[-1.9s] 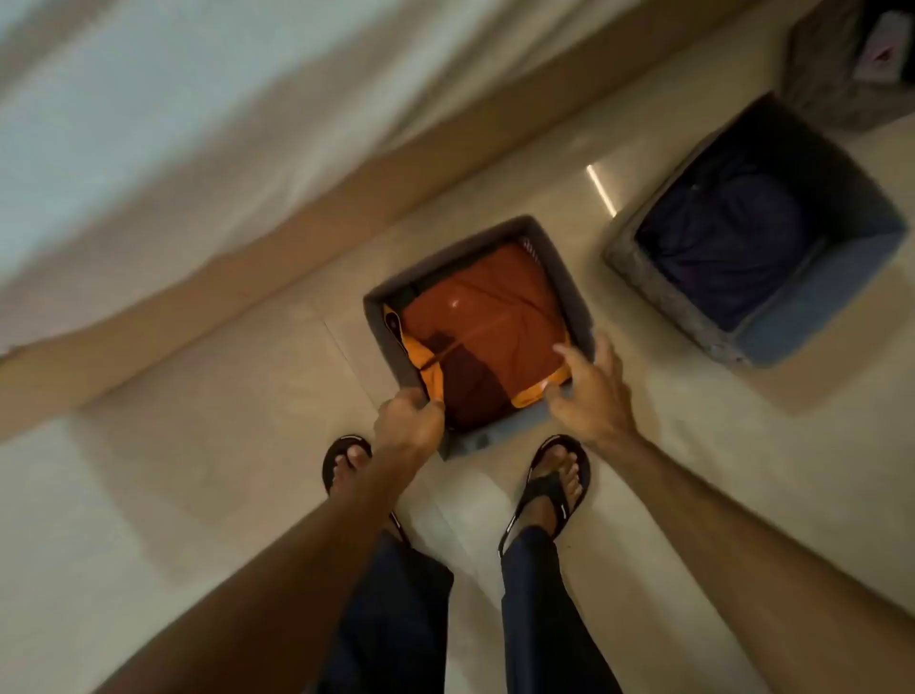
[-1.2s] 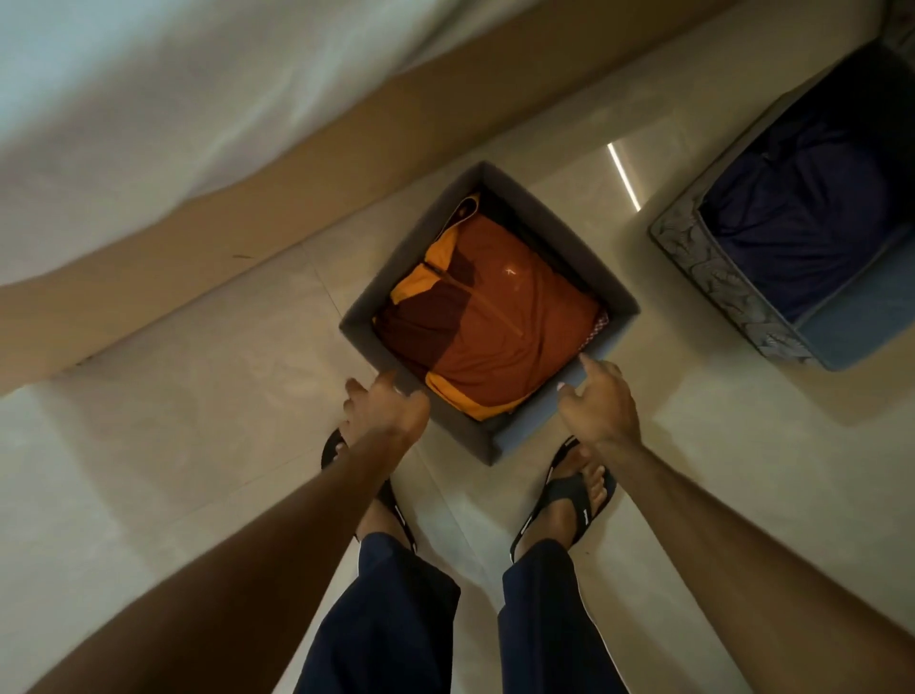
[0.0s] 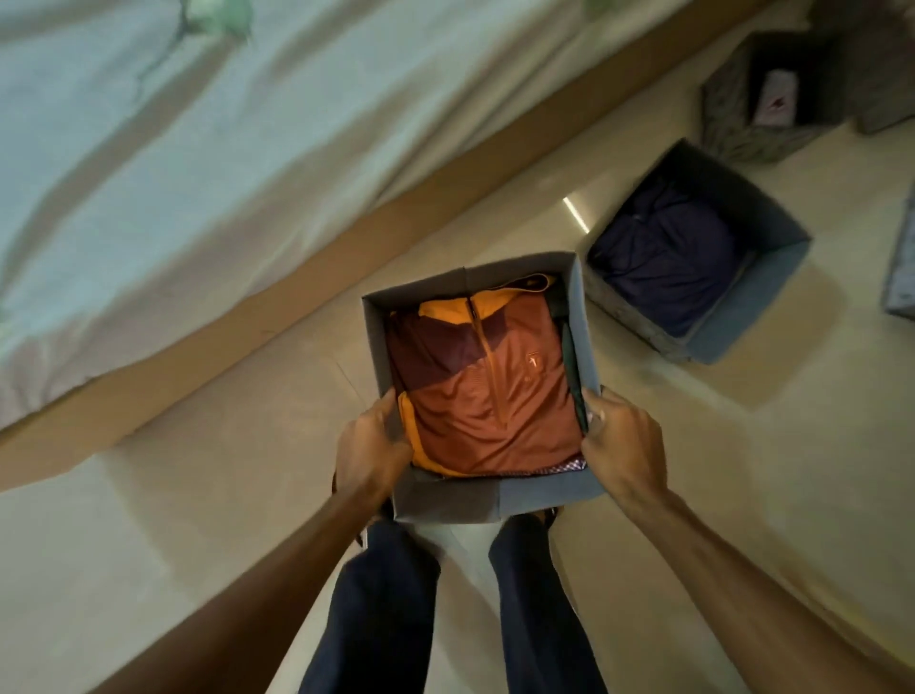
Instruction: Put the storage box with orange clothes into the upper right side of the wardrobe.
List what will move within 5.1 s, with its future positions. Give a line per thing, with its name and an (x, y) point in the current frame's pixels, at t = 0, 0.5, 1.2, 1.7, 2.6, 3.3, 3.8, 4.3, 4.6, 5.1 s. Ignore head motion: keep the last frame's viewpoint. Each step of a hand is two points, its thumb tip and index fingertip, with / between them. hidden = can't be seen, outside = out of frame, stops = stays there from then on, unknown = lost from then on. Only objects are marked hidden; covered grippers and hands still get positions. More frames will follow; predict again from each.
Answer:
gray fabric storage box with orange clothes: (483, 386) (605, 403) outside outside hidden hidden hidden hidden hidden hidden
left hand: (403, 435)/(394, 382) outside/(531, 416) unknown
right hand: (606, 423)/(584, 400) outside unknown

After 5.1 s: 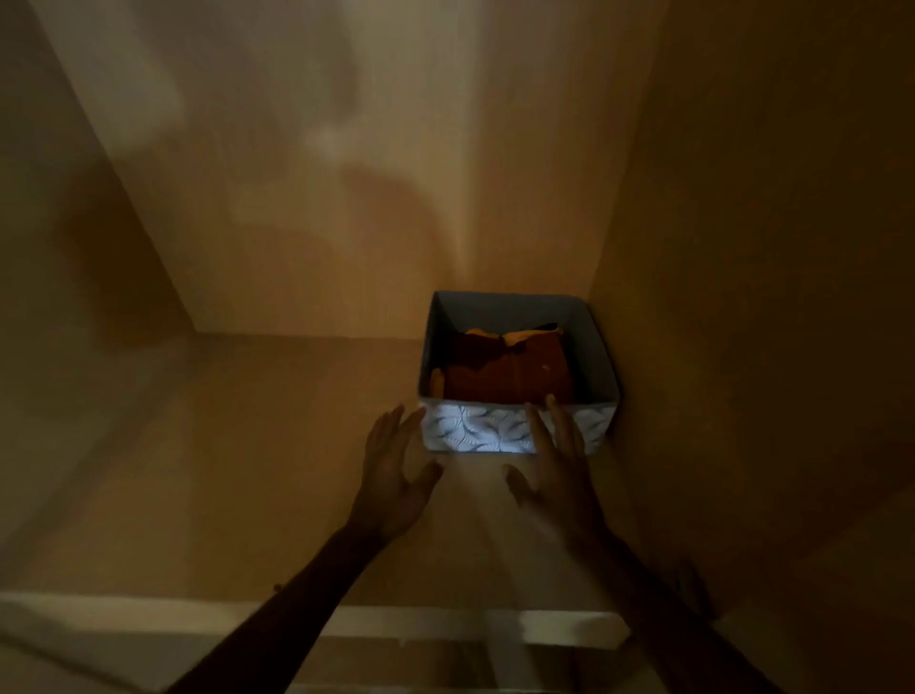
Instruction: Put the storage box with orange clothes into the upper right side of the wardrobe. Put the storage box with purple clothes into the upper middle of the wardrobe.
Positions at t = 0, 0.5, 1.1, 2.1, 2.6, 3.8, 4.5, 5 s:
left hand: (441, 456)/(419, 410) outside unknown
right hand: (502, 461)/(524, 406) outside/(227, 624) outside unknown

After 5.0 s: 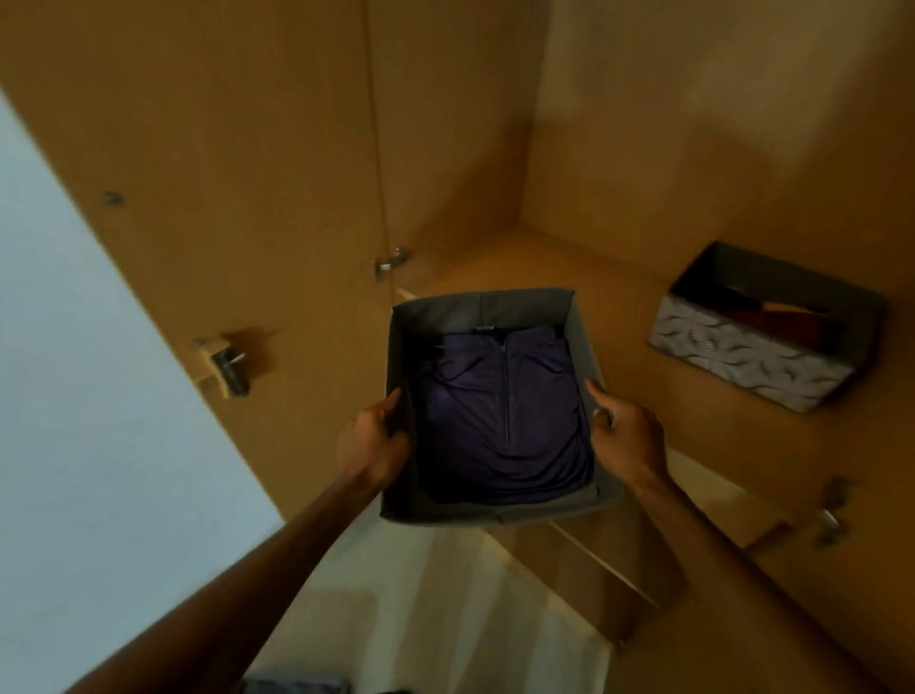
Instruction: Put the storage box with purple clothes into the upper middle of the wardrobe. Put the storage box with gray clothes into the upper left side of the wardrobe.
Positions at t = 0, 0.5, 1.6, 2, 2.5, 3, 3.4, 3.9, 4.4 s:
gray fabric storage box with purple clothes: (497, 406) (552, 339) (594, 265) stops
left hand: (402, 431)/(407, 385) (479, 326)/(492, 301) (555, 282)/(557, 264) (558, 274)/(568, 257) (564, 271)/(574, 254) (550, 258)/(561, 246) (491, 296)/(493, 291) (389, 419)/(386, 409) (218, 643)/(212, 629)
right hand: (604, 409)/(593, 377) (640, 344)/(634, 320) (599, 297)/(630, 279) (606, 301)/(635, 271) (608, 296)/(638, 265) (589, 275)/(619, 252) (532, 301)/(545, 277) (447, 389)/(439, 368) (295, 535)/(275, 507)

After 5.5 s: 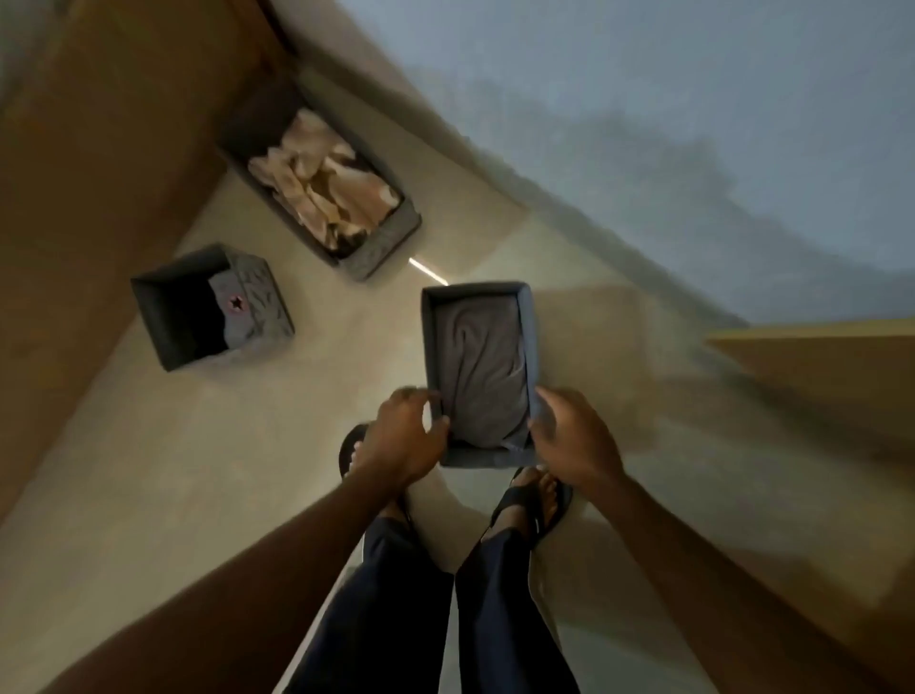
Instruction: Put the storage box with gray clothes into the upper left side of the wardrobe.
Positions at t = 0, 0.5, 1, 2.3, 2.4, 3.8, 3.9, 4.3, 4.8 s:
narrow fabric storage box with gray clothes: (482, 375) (486, 367) outside hidden hidden hidden hidden hidden hidden
left hand: (448, 419)/(439, 397) (465, 388)/(450, 366) outside/(479, 505) unknown
right hand: (530, 418)/(539, 386) (538, 379)/(539, 358) outside/(801, 602) unknown

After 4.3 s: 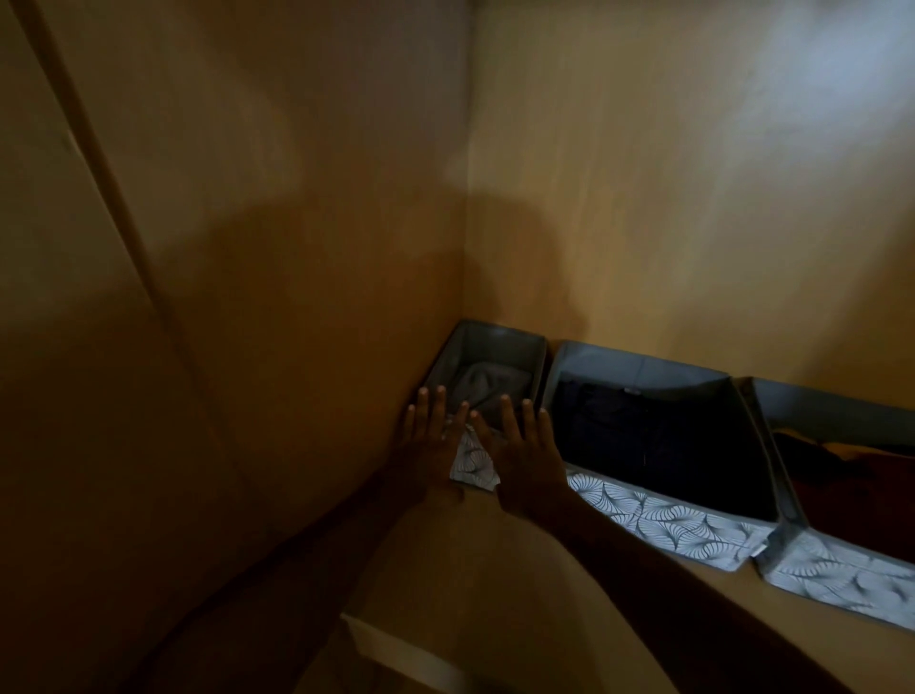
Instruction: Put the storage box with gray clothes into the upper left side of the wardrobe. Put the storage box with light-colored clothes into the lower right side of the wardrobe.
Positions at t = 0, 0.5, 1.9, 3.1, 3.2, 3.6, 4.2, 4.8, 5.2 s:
left hand: (475, 437)/(453, 398) (459, 498)/(431, 435) unknown
right hand: (496, 489)/(478, 409) (481, 518)/(477, 447) unknown

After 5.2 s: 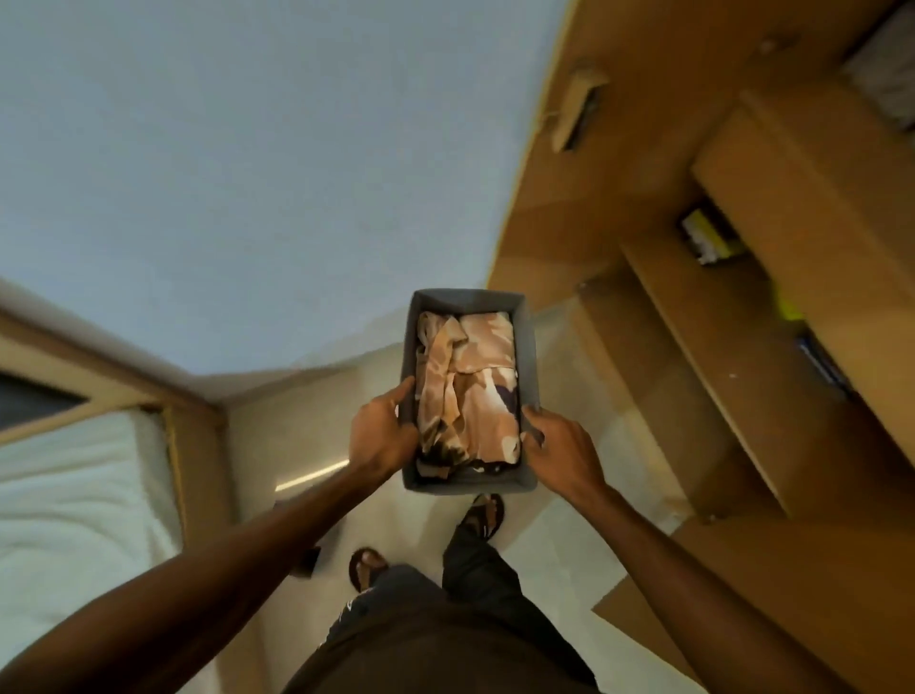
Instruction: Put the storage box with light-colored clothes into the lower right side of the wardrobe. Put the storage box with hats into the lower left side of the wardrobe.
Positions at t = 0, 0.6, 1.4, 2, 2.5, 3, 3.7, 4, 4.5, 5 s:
narrow fabric storage box with beige patterned clothes: (469, 391) (734, 288) outside outside outside outside outside outside outside hidden
left hand: (414, 415)/(413, 374) (693, 251)/(715, 240) outside outside outside outside outside (817, 352)/(835, 339) (557, 406)/(563, 385) (266, 566)/(258, 543)
right hand: (528, 432)/(526, 402) (769, 348)/(754, 336) outside outside outside outside outside (902, 405)/outside (634, 408)/(626, 392) (374, 483)/(362, 471)

